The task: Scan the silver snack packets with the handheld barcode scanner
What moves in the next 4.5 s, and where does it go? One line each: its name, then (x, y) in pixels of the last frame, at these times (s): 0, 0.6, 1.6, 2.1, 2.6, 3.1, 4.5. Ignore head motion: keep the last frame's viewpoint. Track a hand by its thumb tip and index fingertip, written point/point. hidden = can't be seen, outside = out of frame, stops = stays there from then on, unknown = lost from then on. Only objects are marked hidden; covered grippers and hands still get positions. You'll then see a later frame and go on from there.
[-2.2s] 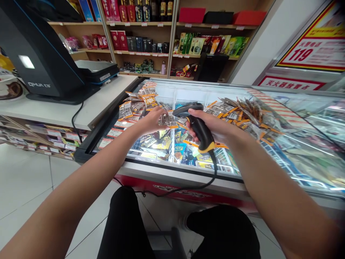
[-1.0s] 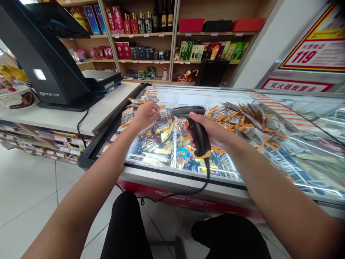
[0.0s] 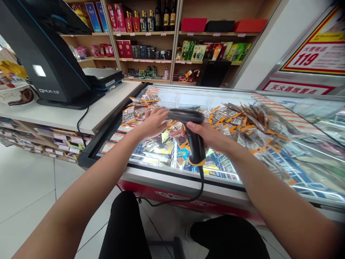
black and yellow barcode scanner: (194, 135) (199, 128) (197, 133) (200, 129) (199, 128) (198, 128) (200, 134)
silver snack packet with orange edges: (174, 127) (186, 129) hidden hidden hidden hidden hidden
silver snack packet with orange edges: hidden (155, 112) (164, 118) (166, 122) (183, 129) hidden hidden
silver snack packet with orange edges: hidden hidden hidden hidden hidden (153, 96) (158, 112)
left hand: (165, 122)/(173, 116) (156, 122)/(160, 119) (159, 123)/(164, 126) (165, 132)/(169, 122) (185, 136)/(188, 124) (155, 99)/(152, 95) (159, 107)/(163, 103)
right hand: (183, 123)/(182, 134) (187, 118)/(189, 123) (184, 116)/(187, 133) (190, 111)/(189, 128) (190, 111)/(187, 126) (189, 113)/(188, 127) (187, 114)/(187, 133)

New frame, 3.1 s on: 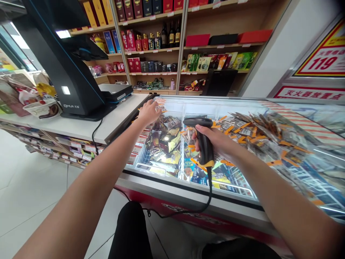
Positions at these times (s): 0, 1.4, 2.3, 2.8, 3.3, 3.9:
black and yellow barcode scanner: (204, 140) (206, 146) (205, 136) (219, 123) (199, 147) (202, 135)
silver snack packet with orange edges: (160, 108) (165, 124) (184, 130) (196, 138) hidden hidden
silver snack packet with orange edges: hidden hidden hidden (161, 129) (166, 121) (186, 126)
left hand: (161, 110)/(159, 106) (165, 119)/(169, 115) (174, 124)/(178, 116) (162, 131)/(166, 125) (168, 118)/(170, 116) (180, 123)/(186, 116)
right hand: (194, 125)/(194, 138) (192, 127)/(193, 144) (199, 118)/(194, 127) (214, 109)/(211, 122) (188, 129)/(187, 145) (199, 116)/(192, 130)

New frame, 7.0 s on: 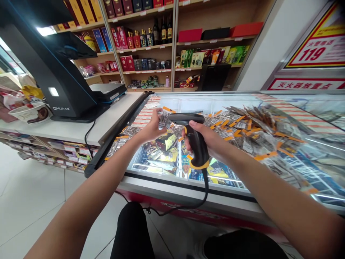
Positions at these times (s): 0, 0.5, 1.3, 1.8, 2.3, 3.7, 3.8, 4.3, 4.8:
black and yellow barcode scanner: (195, 138) (198, 135) (196, 136) (196, 147) (195, 139) (194, 140) (195, 143) (195, 139) (200, 134)
silver snack packet with orange edges: (164, 119) (166, 120) (165, 133) (165, 133) (165, 133) hidden hidden hidden hidden
silver snack packet with orange edges: hidden hidden (137, 136) (153, 126) (157, 126) hidden hidden hidden hidden
silver snack packet with orange edges: hidden hidden hidden hidden hidden (154, 119) (155, 119) (160, 128) (160, 128)
left hand: (168, 130)/(165, 113) (169, 131)/(166, 114) (143, 129)/(138, 123) (157, 128)/(159, 124) (157, 117)/(157, 115) (152, 116)/(145, 111) (154, 116)/(146, 112) (159, 123)/(155, 112) (158, 119)/(155, 109)
right hand: (186, 119)/(183, 135) (190, 114)/(186, 132) (186, 120)/(184, 134) (180, 134)/(184, 146) (185, 123)/(185, 135) (184, 125)/(183, 138) (182, 127)/(182, 140) (186, 120)/(184, 137) (193, 114)/(187, 131)

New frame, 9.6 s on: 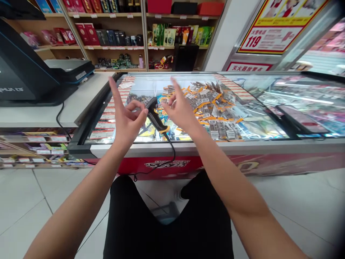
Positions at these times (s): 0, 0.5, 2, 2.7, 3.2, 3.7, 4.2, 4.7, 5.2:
black and yellow barcode scanner: (155, 117) (153, 117) (132, 103) (115, 97) (118, 97) (121, 100) (126, 104) (131, 115) (131, 114)
silver snack packet with orange edges: hidden hidden (154, 93) (146, 104) (134, 108) hidden hidden hidden hidden
silver snack packet with orange edges: hidden hidden hidden hidden hidden (160, 103) (158, 97) (158, 92) (157, 92)
left hand: (151, 111)/(113, 78) (163, 118)/(151, 122) (134, 107)/(137, 108) (114, 89)/(122, 97) (117, 89)/(123, 98) (120, 93)/(126, 101) (125, 100)/(131, 104) (135, 113)/(135, 115) (135, 115)/(138, 117)
right hand: (159, 105)/(164, 90) (194, 96)/(205, 75) (148, 98)/(155, 95) (144, 108)/(152, 95) (131, 112)/(135, 96) (154, 108)/(154, 104) (153, 107)/(161, 96) (159, 90)/(159, 91) (158, 91)/(158, 93)

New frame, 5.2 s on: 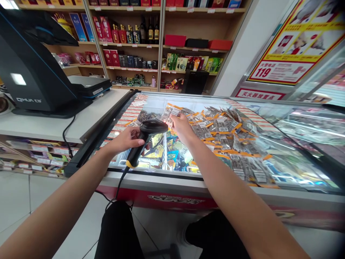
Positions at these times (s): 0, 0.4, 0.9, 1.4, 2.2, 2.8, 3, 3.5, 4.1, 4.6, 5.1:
black and yellow barcode scanner: (141, 140) (138, 131) (132, 124) (133, 125) (139, 131) (138, 129) (137, 128) (136, 127) (137, 129) (139, 141) (136, 132)
silver snack packet with orange edges: (170, 115) (167, 126) (146, 132) hidden hidden hidden hidden hidden hidden hidden hidden
silver snack packet with orange edges: hidden hidden hidden (187, 117) (170, 117) (168, 121) (160, 134) (150, 137) hidden hidden hidden
silver snack packet with orange edges: hidden hidden hidden hidden hidden hidden hidden hidden (177, 125) (171, 120) (165, 124)
left hand: (146, 143)/(148, 142) (140, 129)/(142, 132) (133, 116)/(137, 123) (134, 119)/(136, 125) (138, 131)/(144, 130) (137, 128)/(143, 129) (137, 125)/(143, 127) (137, 124)/(141, 128) (137, 128)/(144, 128) (144, 143)/(144, 143) (138, 129)/(140, 132)
right hand: (171, 114)/(171, 116) (166, 120)/(167, 122) (148, 137)/(145, 131) (180, 122)/(186, 119) (167, 116)/(178, 119) (164, 122)/(171, 121) (161, 128)/(166, 122) (144, 143)/(140, 137) (173, 128)/(173, 128) (177, 111)/(179, 112) (171, 118)/(174, 116)

